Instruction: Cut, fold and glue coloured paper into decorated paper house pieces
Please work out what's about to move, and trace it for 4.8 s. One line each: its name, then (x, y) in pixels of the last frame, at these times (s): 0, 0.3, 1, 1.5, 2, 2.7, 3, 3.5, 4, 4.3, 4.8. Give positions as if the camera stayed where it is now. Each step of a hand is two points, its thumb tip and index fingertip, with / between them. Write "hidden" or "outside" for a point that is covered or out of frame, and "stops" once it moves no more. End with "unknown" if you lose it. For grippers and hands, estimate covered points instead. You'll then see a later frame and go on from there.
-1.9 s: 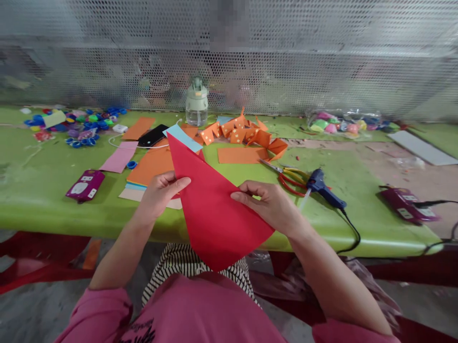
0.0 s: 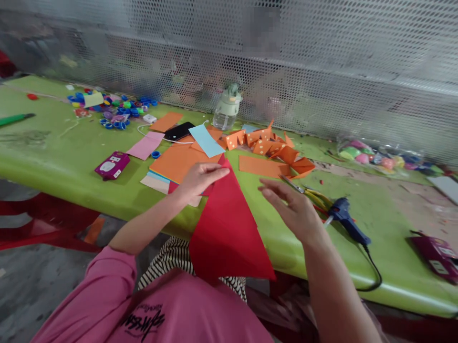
red paper sheet with a pointed corner: (229, 233) (228, 250) (264, 218) (231, 222) (236, 207) (280, 180) (239, 206) (236, 223) (239, 219) (240, 216) (244, 201)
left hand: (232, 168)/(228, 176) (247, 183)/(238, 194) (224, 217)/(223, 217) (226, 166)/(219, 168) (230, 178)/(225, 183) (224, 160)/(224, 148) (218, 201)/(227, 186) (203, 222)/(213, 214) (198, 230)/(213, 209) (200, 216)/(219, 204) (215, 202)/(208, 199)
right hand: (254, 191)/(251, 186) (241, 173)/(239, 180) (285, 136)/(281, 151) (247, 203)/(249, 200) (260, 196)/(259, 200) (309, 166)/(314, 171) (257, 196)/(263, 203) (261, 218)/(263, 204) (275, 256)/(257, 229) (270, 247)/(257, 234) (265, 219)/(270, 228)

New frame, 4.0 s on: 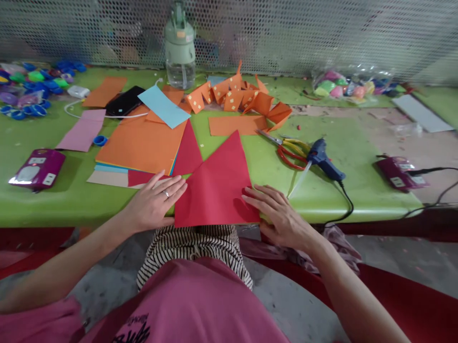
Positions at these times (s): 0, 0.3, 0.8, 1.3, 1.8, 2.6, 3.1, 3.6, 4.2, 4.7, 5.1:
red paper sheet with a pointed corner: (218, 189) (220, 186) (220, 168) (223, 165) (223, 166) (227, 165) (227, 164) (227, 163) (224, 161) (225, 163) (221, 163)
left hand: (178, 212)/(188, 186) (176, 197)/(194, 179) (188, 178)/(181, 177) (189, 167)/(182, 163) (187, 170)/(182, 163) (201, 177)/(218, 174) (201, 177)/(222, 178) (203, 178)/(224, 176) (225, 227)/(224, 181) (192, 223)/(187, 175) (174, 176)/(180, 164)
right hand: (260, 214)/(238, 195) (254, 207)/(240, 198) (245, 181)/(252, 189) (246, 172)/(252, 176) (247, 176)/(249, 175) (247, 177)/(251, 165) (248, 175)/(251, 165) (228, 196)/(225, 185) stops

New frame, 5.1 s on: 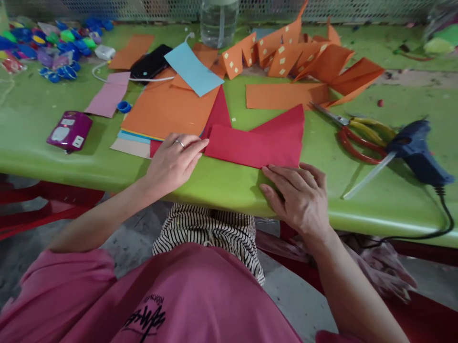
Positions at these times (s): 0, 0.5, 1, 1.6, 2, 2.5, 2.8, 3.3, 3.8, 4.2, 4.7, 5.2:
red paper sheet with a pointed corner: (259, 143) (258, 146) (257, 147) (259, 150) (252, 181) (323, 107) (271, 146) (256, 170) (247, 164) (256, 158) (246, 147) (245, 102)
left hand: (198, 153)/(207, 141) (209, 182)/(210, 160) (246, 212)/(245, 165) (229, 214)/(224, 165) (201, 201)/(216, 191) (196, 138)/(176, 12) (249, 138)/(233, 143) (211, 168)/(196, 170) (176, 146)/(172, 156) (161, 117)/(171, 120) (229, 132)/(225, 134) (222, 95)/(218, 99)
right hand: (261, 184)/(257, 168) (262, 183)/(261, 170) (282, 188)/(284, 174) (262, 195)/(272, 169) (281, 207)/(279, 199) (325, 162)/(314, 161) (317, 151)/(299, 146) (324, 125)/(309, 131) (304, 129)/(299, 137) (307, 123)/(311, 130) (347, 98)/(308, 119) (287, 124)/(276, 143)

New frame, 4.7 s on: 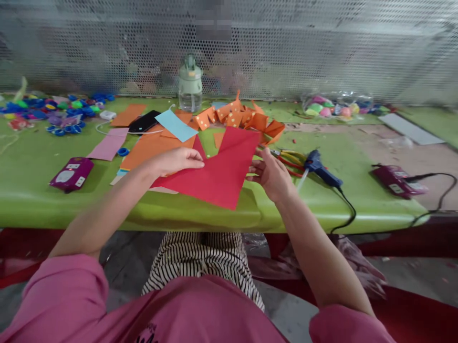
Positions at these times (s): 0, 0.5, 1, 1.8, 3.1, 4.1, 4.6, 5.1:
red paper sheet with a pointed corner: (218, 173) (213, 146) (213, 124) (219, 132) hidden (202, 176) stops
left hand: (206, 164)/(203, 166) (198, 142)/(196, 144) (206, 130)/(204, 132) (209, 138)/(210, 140) unknown
right hand: (261, 145)/(251, 154) (238, 158)/(237, 169) (208, 176)/(204, 186) (206, 183)/(207, 190) (323, 168)/(320, 164) (284, 150)/(287, 152) (280, 144)/(281, 143) unknown

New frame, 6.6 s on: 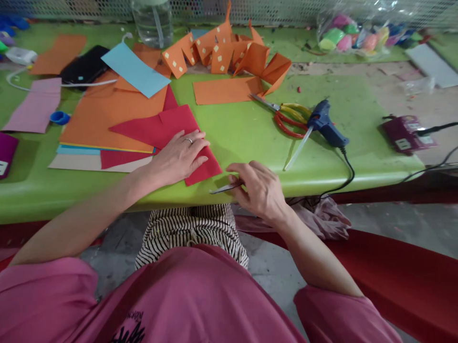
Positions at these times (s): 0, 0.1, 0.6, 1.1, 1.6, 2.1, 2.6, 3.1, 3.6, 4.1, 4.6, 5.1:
red paper sheet with a pointed corner: (175, 133) (175, 133) (174, 133) (175, 135) (175, 142) (176, 142) (175, 141) (175, 144) (175, 143) (175, 143) (176, 145) (174, 139)
metal tweezers: (226, 188) (220, 191) (222, 192) (243, 189) (236, 194) (237, 193) (237, 189) (239, 191) (240, 196) (239, 197) (236, 196) (234, 186)
left hand: (206, 157)/(207, 145) (206, 157)/(207, 146) (207, 159)/(208, 146) (212, 171)/(208, 149) (211, 190)/(213, 155) (209, 178)/(213, 155) (208, 178)/(213, 156) (211, 189)/(215, 160) (211, 184)/(215, 159) (211, 182)/(215, 159) (217, 198)/(218, 163) (212, 180)/(212, 154)
right hand: (231, 178)/(223, 170) (218, 181)/(214, 167) (215, 188)/(216, 168) (239, 196)/(243, 203) (240, 199)/(232, 212) (243, 197)/(234, 211) (240, 193)/(232, 205) (240, 197)/(234, 206) (242, 202)/(235, 214) (242, 201)/(235, 214) (238, 200)/(234, 213) (224, 187)/(232, 191)

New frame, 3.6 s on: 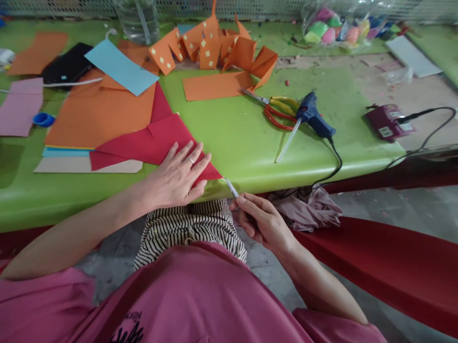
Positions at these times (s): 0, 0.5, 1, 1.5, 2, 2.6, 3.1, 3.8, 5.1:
red paper sheet with a pointed corner: (166, 140) (166, 140) (167, 143) (164, 137) (165, 132) (166, 130) (165, 128) (164, 128) (176, 138)
metal tweezers: (233, 190) (232, 190) (230, 190) (228, 180) (223, 159) (221, 155) (217, 153) (213, 150) (200, 138)
left hand: (204, 180)/(207, 155) (204, 177)/(208, 155) (211, 193)/(210, 158) (205, 175)/(205, 150) (209, 166)/(202, 139) (207, 169)/(192, 138) (206, 168)/(192, 138) (206, 168)/(191, 137) (194, 156)/(178, 126)
right hand: (235, 194)/(229, 208) (235, 194)/(230, 208) (231, 194)/(228, 207) (217, 182)/(226, 185) (228, 160)/(229, 160) (228, 158)/(231, 161) (230, 157)/(230, 159) (227, 154)/(231, 158) (215, 140)/(214, 143)

